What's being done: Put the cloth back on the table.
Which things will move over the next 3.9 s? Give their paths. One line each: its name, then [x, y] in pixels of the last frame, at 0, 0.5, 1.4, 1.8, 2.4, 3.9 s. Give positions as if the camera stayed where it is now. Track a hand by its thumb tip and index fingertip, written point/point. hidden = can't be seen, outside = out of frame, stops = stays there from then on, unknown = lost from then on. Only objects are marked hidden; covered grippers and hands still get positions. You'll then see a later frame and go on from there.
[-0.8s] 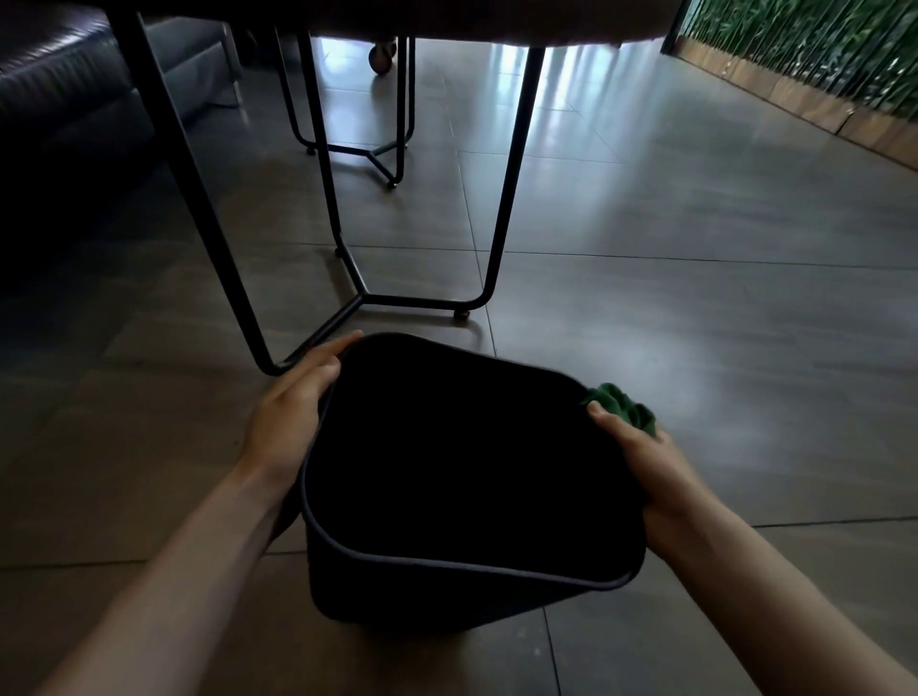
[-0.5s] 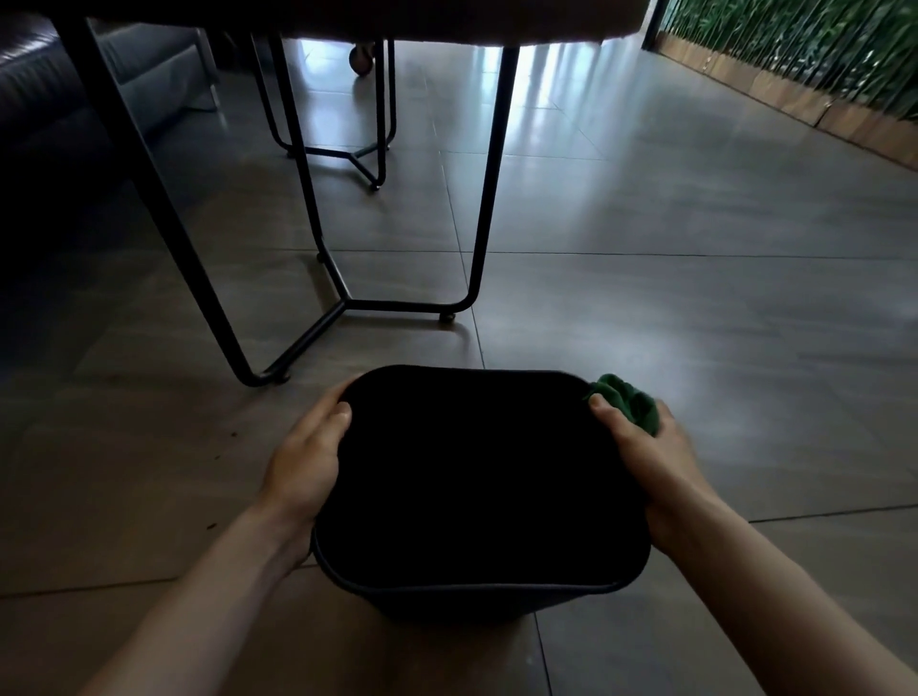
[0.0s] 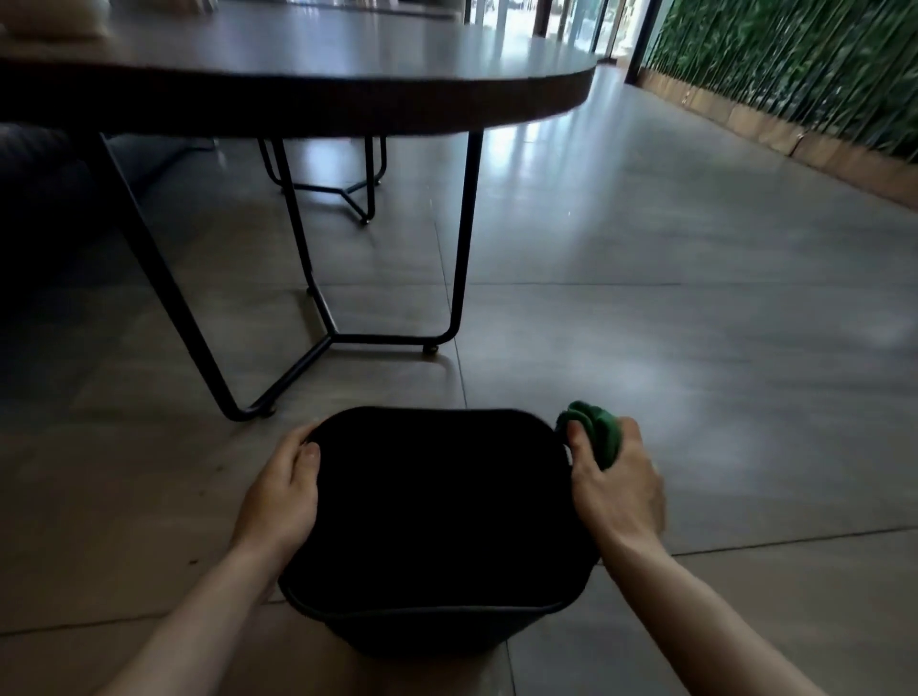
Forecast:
black trash bin: [438, 524] [443, 502] stops
green cloth: [592, 432] [580, 320] [650, 235] hidden hidden outside
left hand: [314, 441]/[331, 420] [477, 293]/[559, 325] [557, 259]/[599, 183] unknown
right hand: [578, 418]/[597, 429] [650, 233]/[558, 225] [694, 298]/[671, 228] unknown

